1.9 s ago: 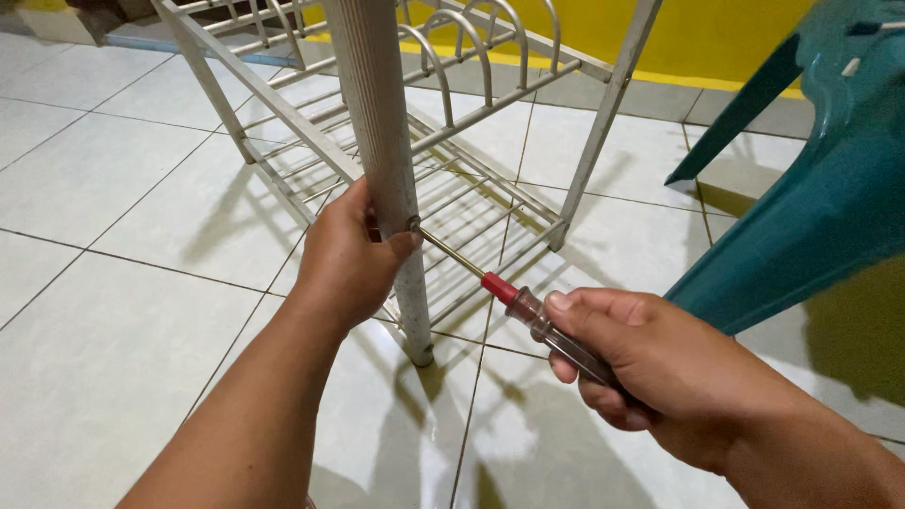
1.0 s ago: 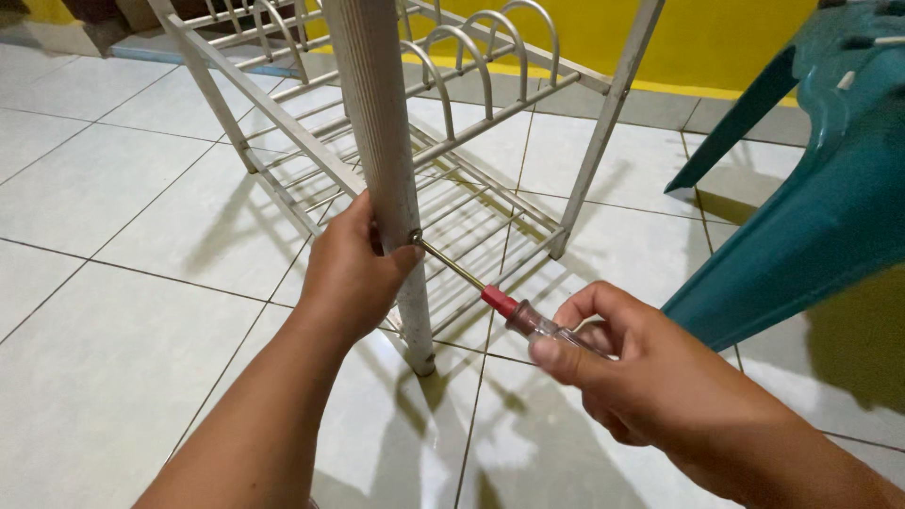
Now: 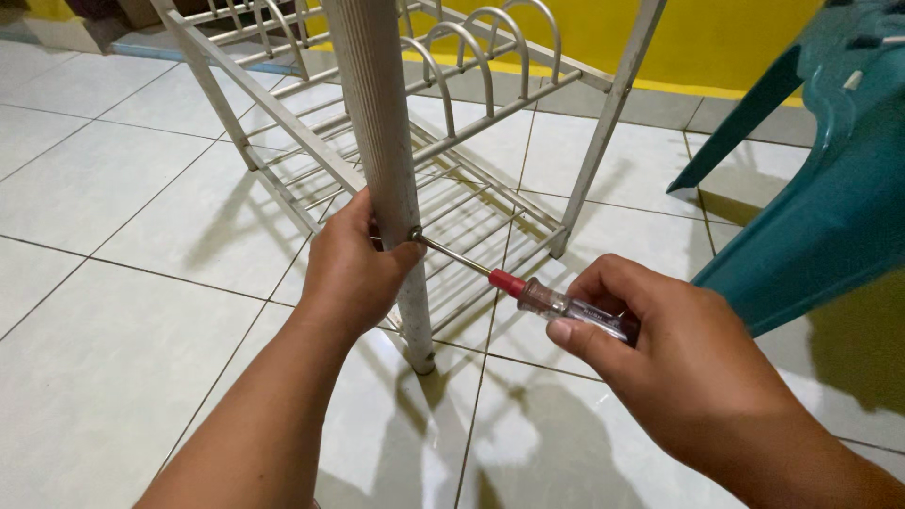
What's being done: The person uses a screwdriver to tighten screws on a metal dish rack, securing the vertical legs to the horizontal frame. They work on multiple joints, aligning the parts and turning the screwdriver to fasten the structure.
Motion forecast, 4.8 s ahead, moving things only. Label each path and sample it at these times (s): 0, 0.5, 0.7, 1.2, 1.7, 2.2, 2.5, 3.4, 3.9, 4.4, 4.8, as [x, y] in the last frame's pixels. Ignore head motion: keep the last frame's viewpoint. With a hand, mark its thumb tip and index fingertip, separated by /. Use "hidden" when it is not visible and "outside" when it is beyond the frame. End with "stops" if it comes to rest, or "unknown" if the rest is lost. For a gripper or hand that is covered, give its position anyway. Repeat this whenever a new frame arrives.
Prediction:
screwdriver with clear and red handle: [529, 294] [524, 301] [560, 302] [512, 247] [512, 230] [595, 145] [614, 97] [614, 108] [599, 214] [407, 254] [359, 255]
metal dish rack frame with legs: [403, 107] [401, 95] [396, 82] [403, 90] [394, 74] [364, 54] [296, 30] [281, 76] [277, 96] [276, 105] [292, 127]
small metal screw: [416, 233] [414, 220] [439, 202] [439, 202] hidden hidden hidden hidden hidden hidden hidden
left hand: [419, 249]/[401, 217] [421, 243]/[401, 208] [406, 247]/[396, 200] [358, 178]/[337, 180] [380, 180]/[381, 174] [407, 152]/[393, 139] [417, 141]/[384, 133] [429, 158]/[416, 157] [382, 177]/[389, 188] [140, 208]/[143, 221] [84, 229]/[48, 252]
right hand: [558, 338]/[581, 335] [550, 329]/[552, 339] [577, 335]/[580, 331] [466, 272]/[481, 251] [447, 249]/[465, 235] [513, 192]/[513, 166] [543, 160]/[537, 124] [557, 158]/[554, 123] [539, 229]/[572, 208] [375, 232]/[380, 247] [343, 200]/[354, 228]

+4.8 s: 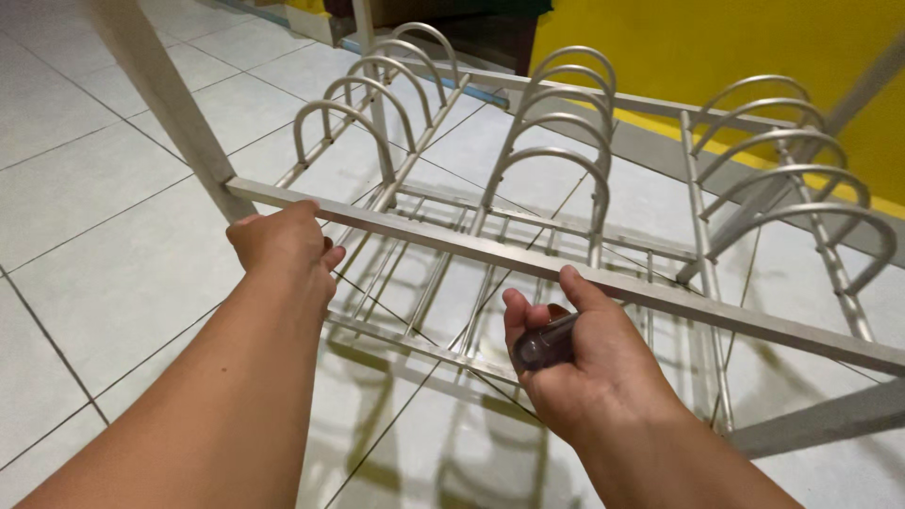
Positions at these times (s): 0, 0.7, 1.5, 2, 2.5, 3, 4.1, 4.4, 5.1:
screwdriver with clear and red handle: [560, 339] [569, 352] [789, 298] [851, 310] [869, 311] outside outside outside outside
metal dish rack frame with legs: [544, 177] [609, 207] [680, 164] [718, 191] [742, 188] [807, 207] outside outside outside
left hand: [316, 209]/[280, 217] [285, 173]/[255, 157] [428, 230]/[397, 214] [602, 302]/[563, 312] [717, 321]/[650, 324] outside/[849, 415] outside outside outside
right hand: [568, 274]/[562, 304] [584, 290]/[571, 301] [780, 246]/[769, 260] [830, 266]/[832, 278] [852, 260]/[844, 274] outside outside outside outside

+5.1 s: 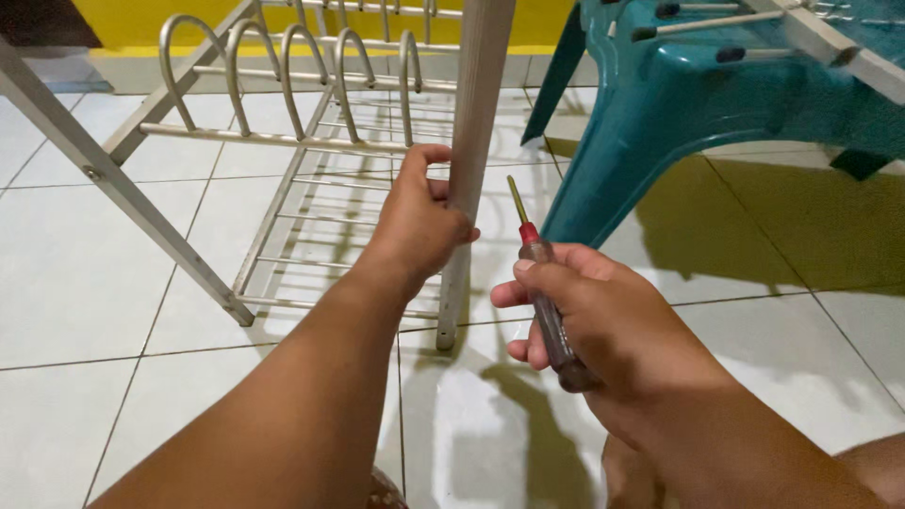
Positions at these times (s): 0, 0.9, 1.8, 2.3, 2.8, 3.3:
screwdriver with clear and red handle: [543, 283] [676, 190] [883, 117] [880, 125] [903, 110] [839, 93]
metal dish rack frame with legs: [339, 92] [327, 73] stops
left hand: [468, 219]/[458, 165] [611, 158]/[590, 151] [861, 45]/[862, 33] [790, 81]/[791, 71] [854, 26]/[866, 18] outside
right hand: [527, 264]/[514, 267] [668, 163]/[654, 160] [895, 91]/[859, 101] [887, 101]/[866, 114] outside/[888, 96] [846, 61]/[820, 69]

